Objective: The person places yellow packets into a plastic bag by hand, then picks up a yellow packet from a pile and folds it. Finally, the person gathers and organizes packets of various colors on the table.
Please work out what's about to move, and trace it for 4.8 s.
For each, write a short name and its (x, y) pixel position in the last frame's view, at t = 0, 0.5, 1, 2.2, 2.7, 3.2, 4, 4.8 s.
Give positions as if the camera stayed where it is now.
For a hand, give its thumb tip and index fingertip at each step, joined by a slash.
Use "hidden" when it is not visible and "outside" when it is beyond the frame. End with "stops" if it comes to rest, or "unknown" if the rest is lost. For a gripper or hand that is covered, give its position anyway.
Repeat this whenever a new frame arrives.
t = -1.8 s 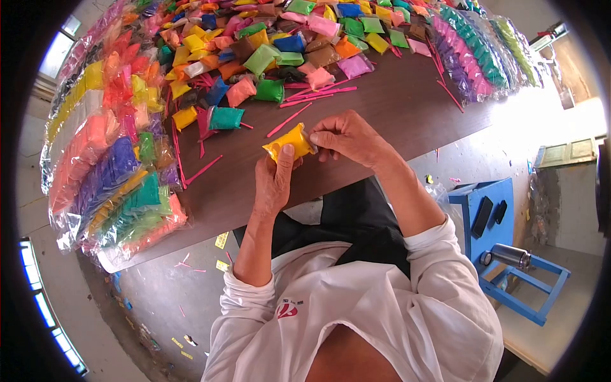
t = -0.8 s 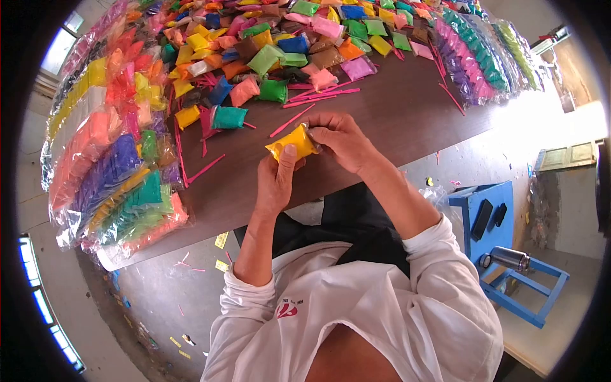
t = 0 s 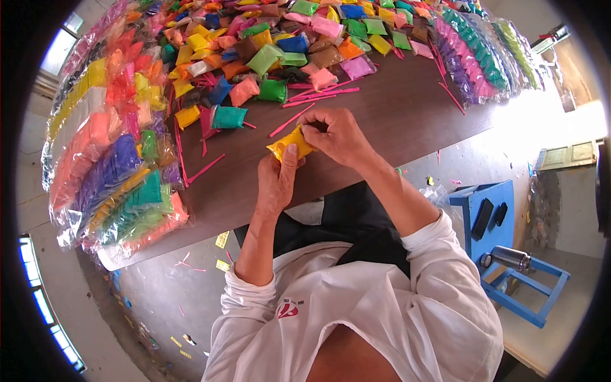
right hand: (307, 127)/(305, 125) (304, 127)/(300, 129) (312, 130)/(309, 131) (315, 130)/(312, 132) (311, 129)/(306, 133) (311, 130)/(306, 124) (316, 133)/(311, 126) (432, 145)/(441, 125)

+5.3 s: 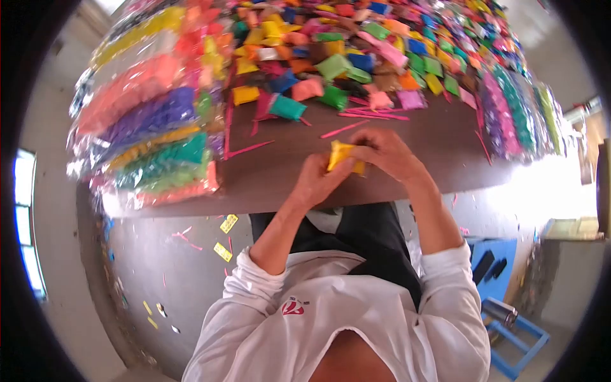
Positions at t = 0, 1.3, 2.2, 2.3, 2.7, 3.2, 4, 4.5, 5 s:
yellow clay packet: (345, 159) (243, 145) stops
left hand: (349, 161)/(345, 171) (356, 176)/(359, 162) (350, 175)/(353, 169) (350, 174)/(352, 170) (351, 176)/(346, 179) (351, 175)/(351, 169) (357, 172)/(346, 178) (357, 175)/(347, 179) (356, 174)/(355, 155)
right hand: (352, 151)/(349, 143) (241, 153)/(244, 137) (249, 87)/(244, 82) (253, 86)/(249, 83) (251, 61)/(251, 59) (243, 80)/(244, 73) (373, 137)/(384, 142) (375, 135)/(383, 141) (240, 109)/(242, 98)

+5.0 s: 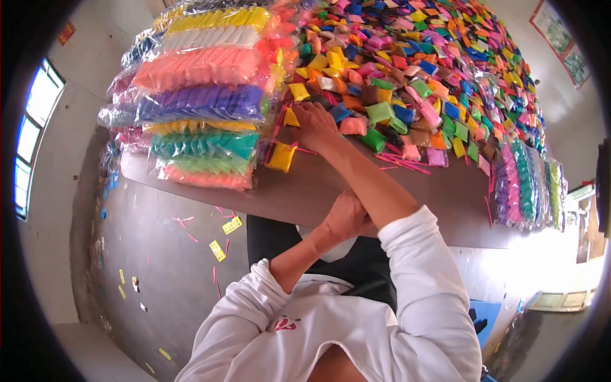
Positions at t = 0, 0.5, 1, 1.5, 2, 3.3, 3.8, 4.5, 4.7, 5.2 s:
yellow clay packet: (292, 117) (340, 125) (356, 183) (363, 191) (362, 195) (359, 197) (361, 201) stops
left hand: (380, 209)/(384, 193) (355, 184)/(358, 196) (360, 184)/(365, 189) (375, 193)/(373, 198) (374, 194)/(371, 196) (368, 196)/(357, 191) (374, 194)/(368, 196) stops
right hand: (293, 125)/(298, 115) (346, 123)/(337, 111) (370, 182)/(363, 171) (383, 182)/(378, 179) (384, 191)/(384, 188) (390, 193)/(384, 192) (389, 195)/(380, 198) stops

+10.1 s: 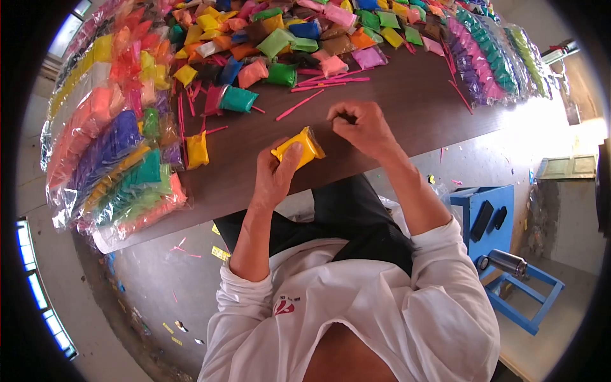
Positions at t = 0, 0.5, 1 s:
right hand: (337, 121)/(331, 120) (312, 131)/(309, 130) (313, 130)/(308, 133)

